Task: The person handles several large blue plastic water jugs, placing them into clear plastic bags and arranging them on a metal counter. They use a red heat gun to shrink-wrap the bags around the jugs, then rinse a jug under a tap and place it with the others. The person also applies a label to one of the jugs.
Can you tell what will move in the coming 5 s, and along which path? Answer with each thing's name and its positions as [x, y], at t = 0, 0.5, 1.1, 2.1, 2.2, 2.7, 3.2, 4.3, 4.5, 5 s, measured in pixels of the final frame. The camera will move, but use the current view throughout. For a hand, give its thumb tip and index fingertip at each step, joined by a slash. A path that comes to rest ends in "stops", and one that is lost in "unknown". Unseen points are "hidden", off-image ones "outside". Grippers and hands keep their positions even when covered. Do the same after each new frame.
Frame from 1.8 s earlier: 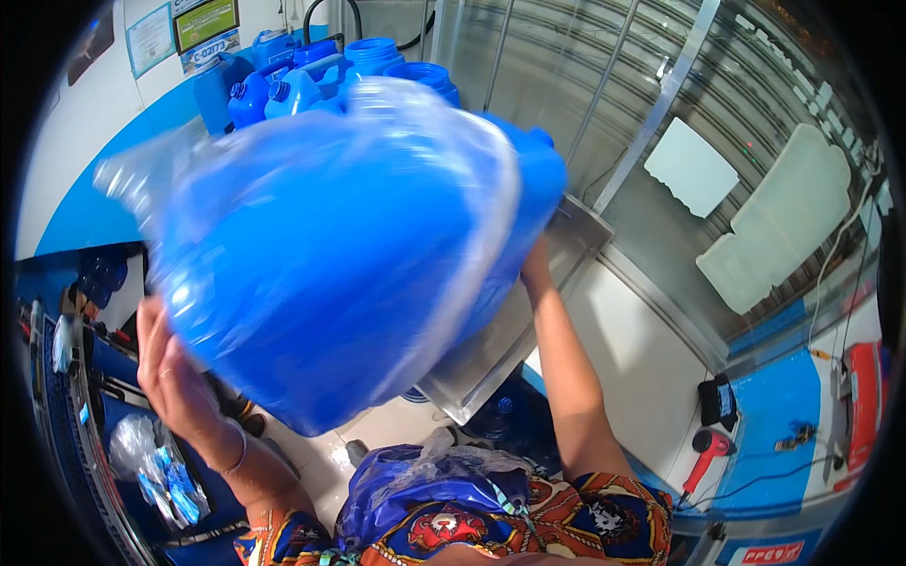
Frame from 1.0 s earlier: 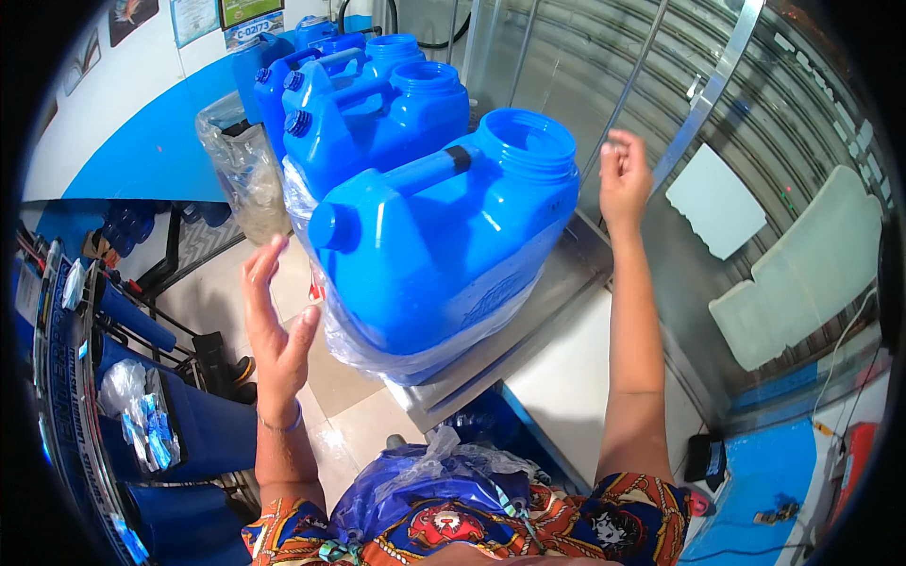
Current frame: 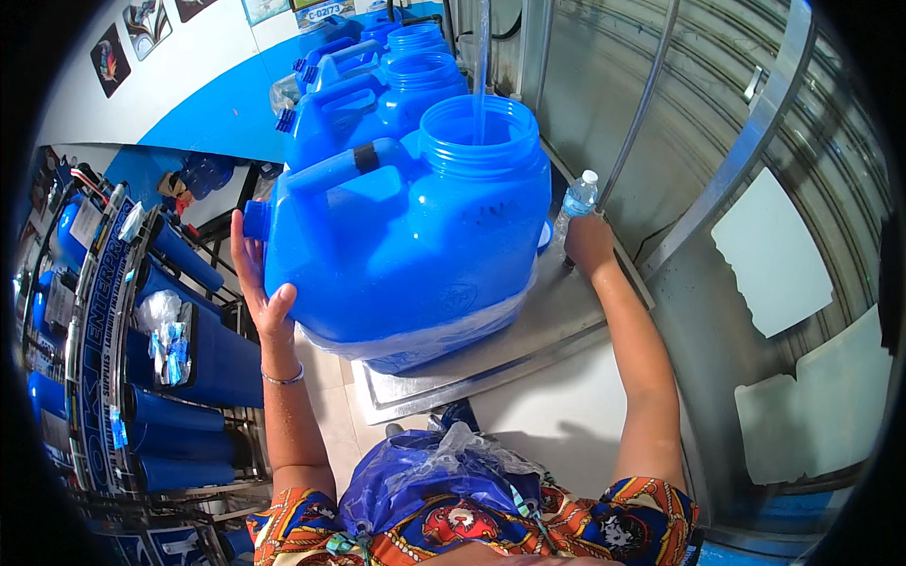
left hand: [290, 288]/[237, 212] [278, 293]/[221, 220] [245, 166]/[250, 128] [223, 261]/[227, 235] [230, 271]/[230, 242] [298, 319]/[296, 293] [238, 397]/[242, 381] [226, 230]/[234, 219] [259, 167]/[268, 156] [332, 202]/[338, 205]
right hand: [574, 234]/[575, 235] [526, 185]/[526, 168] [519, 166]/[518, 173] [526, 192]/[528, 169] [532, 199]/[534, 175] [424, 379]/[399, 374] [248, 383]/[238, 381] [261, 210]/[260, 206] [288, 199]/[287, 191] [299, 195]/[306, 194]

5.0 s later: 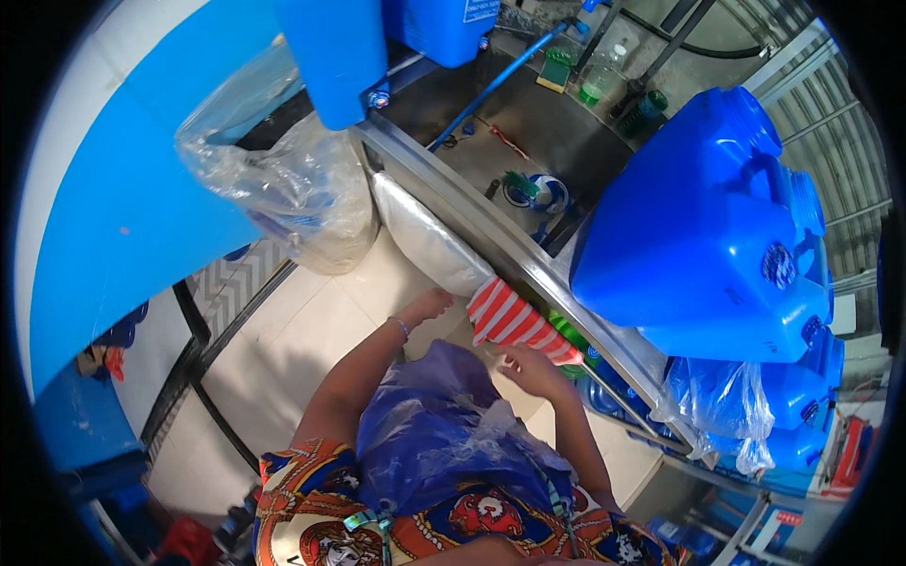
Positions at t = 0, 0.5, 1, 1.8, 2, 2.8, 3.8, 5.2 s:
clear plastic bag: hidden hidden hidden [421, 272] [426, 276] [425, 285] [460, 397] [505, 407]
left hand: [453, 306]/[454, 301] [465, 275]/[464, 275] [459, 270]/[456, 276] [384, 283]/[381, 268] [429, 274]/[424, 264] [406, 301]/[409, 300] [484, 357]/[491, 366] [496, 312]/[520, 313]
right hand: [503, 369]/[498, 353] [485, 373]/[486, 362] [472, 346]/[474, 340] [440, 277]/[443, 284] [420, 282]/[425, 281] [431, 283]/[432, 279] [501, 409]/[502, 405] [527, 461]/[558, 457]

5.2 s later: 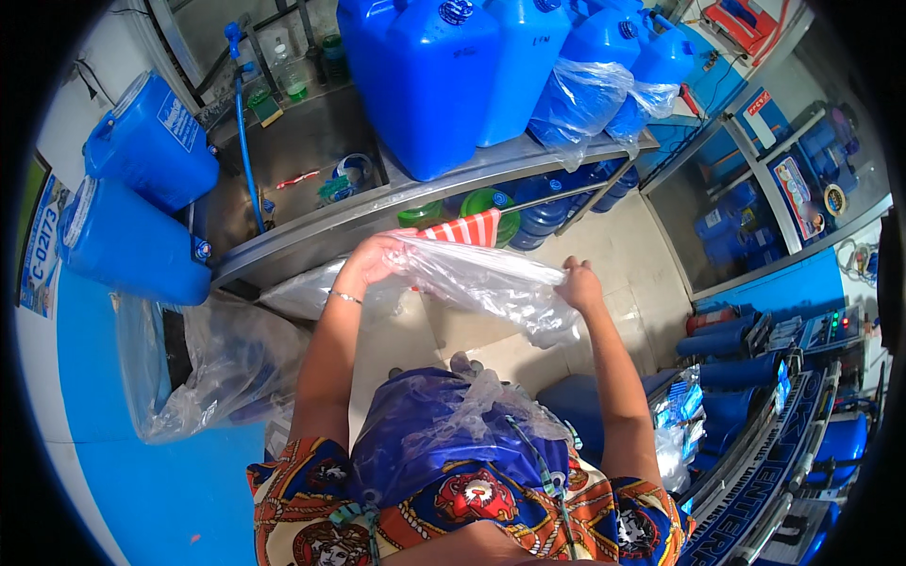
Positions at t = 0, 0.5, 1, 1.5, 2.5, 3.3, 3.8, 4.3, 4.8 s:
dark blue plastic water jug: [422, 78] [422, 78] [422, 78] [422, 78] [422, 78] [422, 78] [409, 63] [492, 125] [599, 123]
clear plastic bag: [488, 283] [485, 296] [491, 302] [513, 268] [458, 266] [438, 252] [421, 266] [398, 247] [396, 217]
left hand: [401, 247]/[415, 231] [402, 260]/[407, 248] [393, 278]/[398, 267] [432, 289]/[438, 265] [366, 249]/[379, 241] [325, 276]/[332, 250] [356, 282]/[369, 252] [338, 239]/[364, 211] [324, 167]/[352, 149]
right hand: [553, 291]/[563, 264] [566, 315]/[568, 284] [576, 311]/[561, 287] [585, 299]/[589, 278] [547, 272]/[551, 257] [516, 93]/[525, 52] outside [550, 143]/[563, 137] [660, 273]/[665, 255]

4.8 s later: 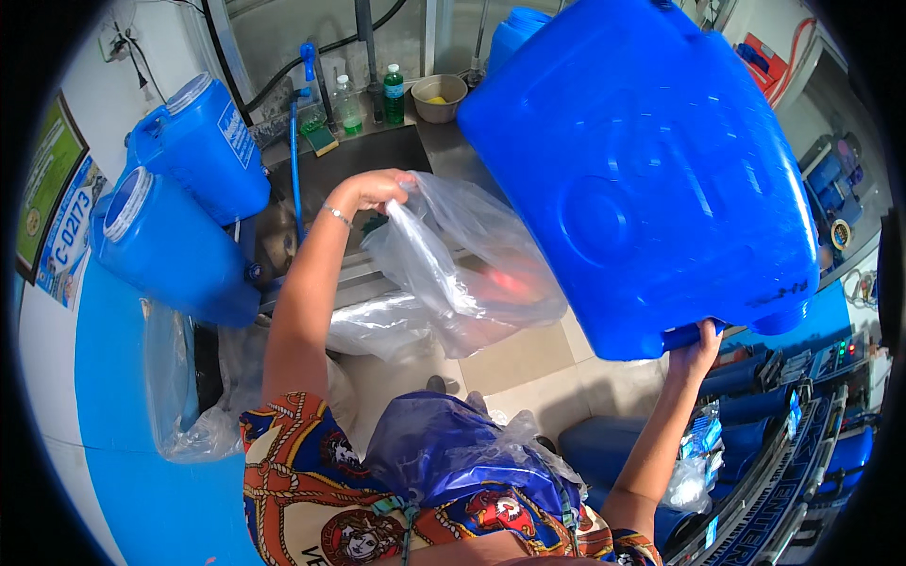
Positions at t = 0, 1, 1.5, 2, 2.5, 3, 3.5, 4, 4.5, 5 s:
dark blue plastic water jug: [644, 184] [558, 257] [575, 259] [544, 229] [545, 214] [572, 256] [546, 182] [484, 133] [488, 128] [480, 125]
clear plastic bag: [464, 262] [409, 234] [539, 159] [537, 144] [499, 199] [497, 265] [497, 259] [498, 226] [485, 208] [486, 199]
left hand: [399, 207]/[423, 192] [460, 141]/[494, 120] [546, 264]/[590, 254] [424, 249]/[423, 233] [502, 384]/[515, 372] [544, 114]/[551, 110] [482, 57]/[480, 55] [508, 194]/[536, 152] [511, 240]/[510, 208] [526, 272]/[529, 244]
right hand: [699, 317]/[702, 302] [616, 348]/[620, 344] [612, 344]/[617, 330] [597, 338]/[596, 320] [599, 313]/[603, 300] [652, 302]/[650, 289] [603, 148]/[606, 152] [501, 116]/[514, 73] [493, 109]/[493, 55] [499, 101]/[516, 52]

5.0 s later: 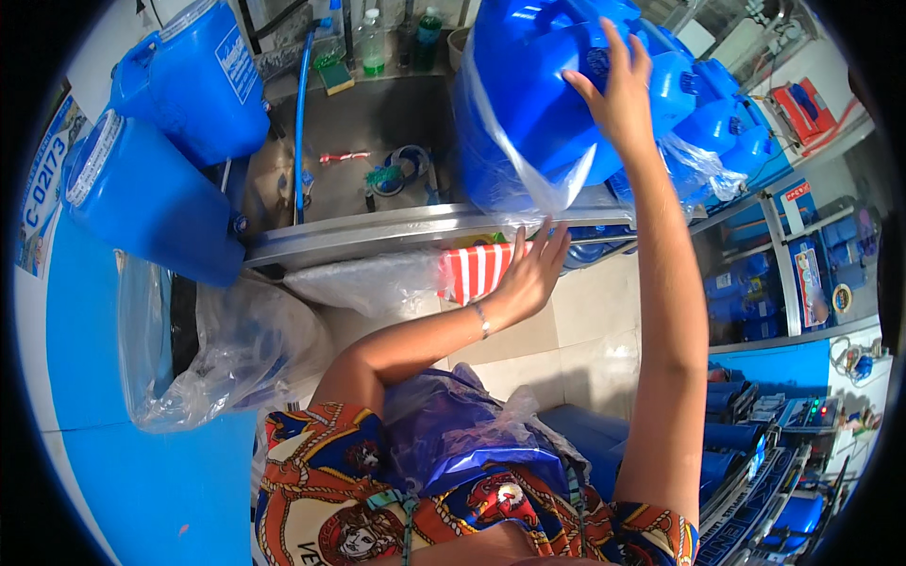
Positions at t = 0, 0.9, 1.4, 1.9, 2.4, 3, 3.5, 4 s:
clear plastic bag: hidden [429, 285] [455, 309] [559, 335] [563, 311] [567, 310] [568, 306] [578, 302]
left hand: [547, 270]/[557, 241] [434, 287]/[434, 291] [463, 344]/[460, 345] [532, 324]/[517, 316] [536, 291]/[540, 285] [541, 278]/[539, 269] [527, 238]/[529, 233] [519, 284]/[504, 252]
right hand: [568, 79]/[603, 31] [486, 369]/[485, 349] [490, 337]/[475, 318] [602, 330]/[611, 290] [579, 314]/[600, 303] [588, 305]/[594, 305] [627, 355]/[641, 333] [626, 272]/[626, 261]

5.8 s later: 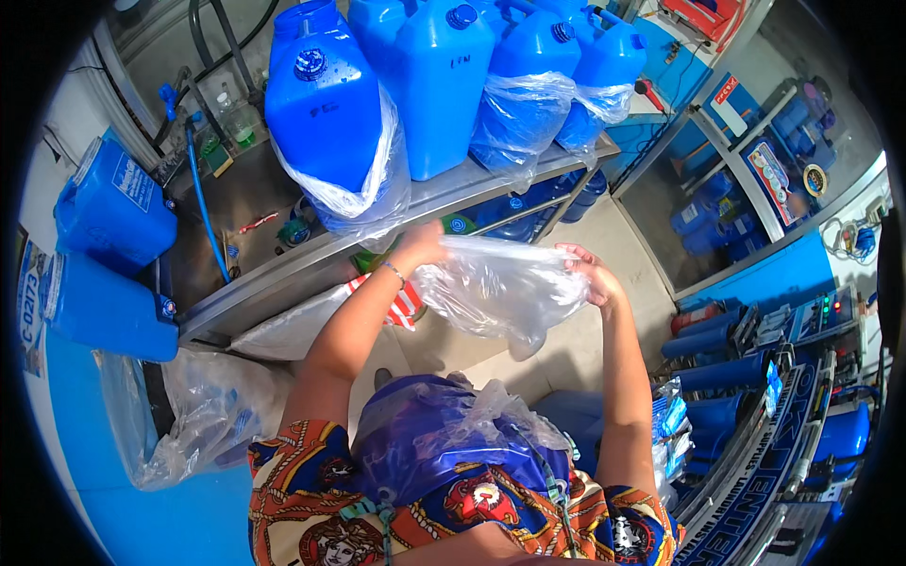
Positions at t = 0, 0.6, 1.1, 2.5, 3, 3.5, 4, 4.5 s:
light blue plastic water jug: [436, 85] [436, 85] [436, 85] [436, 85] [436, 85] [419, 61] [571, 196] [586, 235]
clear plastic bag: [503, 287] [499, 283] [507, 284] [412, 277] [395, 283] [418, 309] [431, 278] [453, 230]
left hand: [450, 252]/[444, 235] [428, 269]/[418, 252] [436, 268]/[452, 258] [334, 315]/[330, 278] [355, 290]/[356, 248] [375, 314]/[379, 264] [403, 258]/[417, 207] [443, 182]/[453, 161]
right hand: [566, 272]/[564, 252] [577, 273]/[563, 251] [583, 275]/[580, 261] [455, 61]/[461, 25] [468, 111]/[484, 90] [445, 37]/[476, 4] [620, 318]/[638, 304] [608, 357]/[599, 341]

